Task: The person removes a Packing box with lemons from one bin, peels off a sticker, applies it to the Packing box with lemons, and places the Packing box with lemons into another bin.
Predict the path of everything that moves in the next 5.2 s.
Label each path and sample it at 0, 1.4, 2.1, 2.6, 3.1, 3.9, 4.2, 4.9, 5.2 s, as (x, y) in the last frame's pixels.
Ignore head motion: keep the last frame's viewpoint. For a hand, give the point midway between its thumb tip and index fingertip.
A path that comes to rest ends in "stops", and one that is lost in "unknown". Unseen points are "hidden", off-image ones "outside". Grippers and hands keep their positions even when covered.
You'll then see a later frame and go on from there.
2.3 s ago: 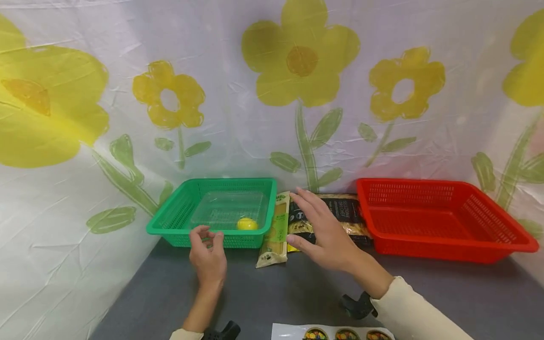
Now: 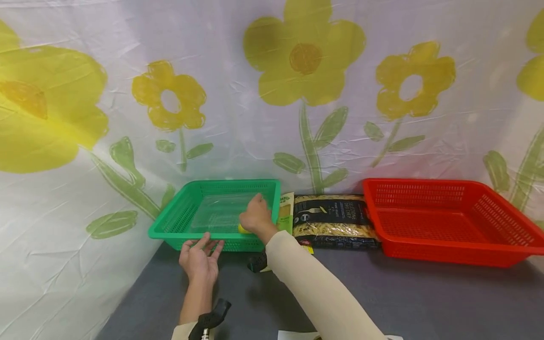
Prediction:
clear plastic box with a lemon: (228, 212) (217, 205) (238, 184) (272, 210) (295, 225) (330, 255) (333, 264) (336, 274) (336, 272)
right hand: (247, 201) (250, 194) (278, 173) (311, 194) (337, 217) (367, 247) (369, 254) (372, 262) (372, 262)

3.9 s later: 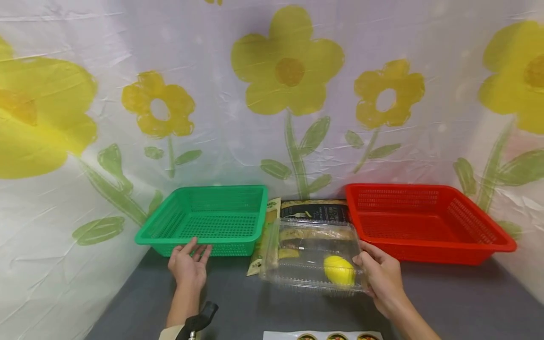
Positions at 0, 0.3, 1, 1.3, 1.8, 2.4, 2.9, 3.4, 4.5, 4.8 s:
clear plastic box with a lemon: (313, 255) (315, 263) (319, 273) stops
left hand: (187, 240) (186, 241) (188, 236) (190, 235) (194, 237) (232, 260) (268, 296) (277, 336) outside outside
right hand: (348, 248) (350, 254) (353, 261) (353, 262) (350, 261) (363, 251) (361, 251) (337, 276) (297, 338) (298, 338)

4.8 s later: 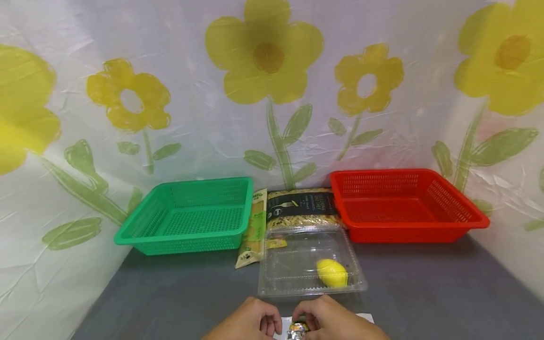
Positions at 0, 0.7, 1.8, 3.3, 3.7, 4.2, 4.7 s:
round black and yellow sticker: (298, 331) (299, 330) (298, 326) (308, 253) (307, 245) stops
left hand: (274, 332) (275, 331) (277, 330) (293, 254) (291, 247) stops
right hand: (289, 327) (290, 326) (291, 319) (303, 242) stops

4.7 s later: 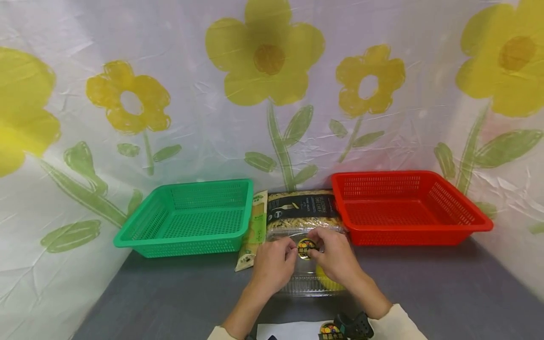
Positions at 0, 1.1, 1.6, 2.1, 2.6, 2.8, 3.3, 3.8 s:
clear plastic box with a lemon: (309, 263) (309, 263) (309, 263) (309, 263) (311, 263) (310, 264) (310, 267) (302, 240)
round black and yellow sticker: (307, 248) (307, 250) (307, 248) (307, 248) (307, 249) (306, 249) (308, 253) (299, 227)
left hand: (290, 249) (291, 249) (271, 240) (260, 246) (262, 252) (264, 254) (262, 252) (252, 229)
right hand: (301, 245) (299, 242) (330, 212) (409, 195) (456, 218) (457, 227) (448, 230) (450, 228)

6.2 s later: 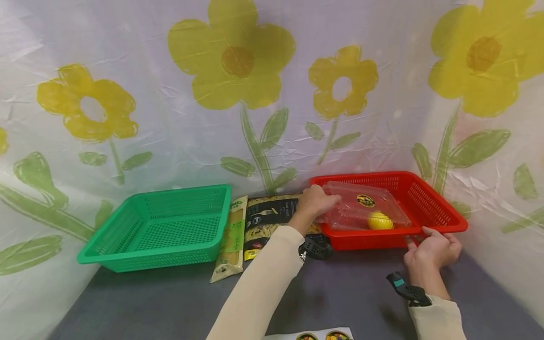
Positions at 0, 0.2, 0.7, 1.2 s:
left hand: (326, 202) (326, 204) (311, 209) (279, 225)

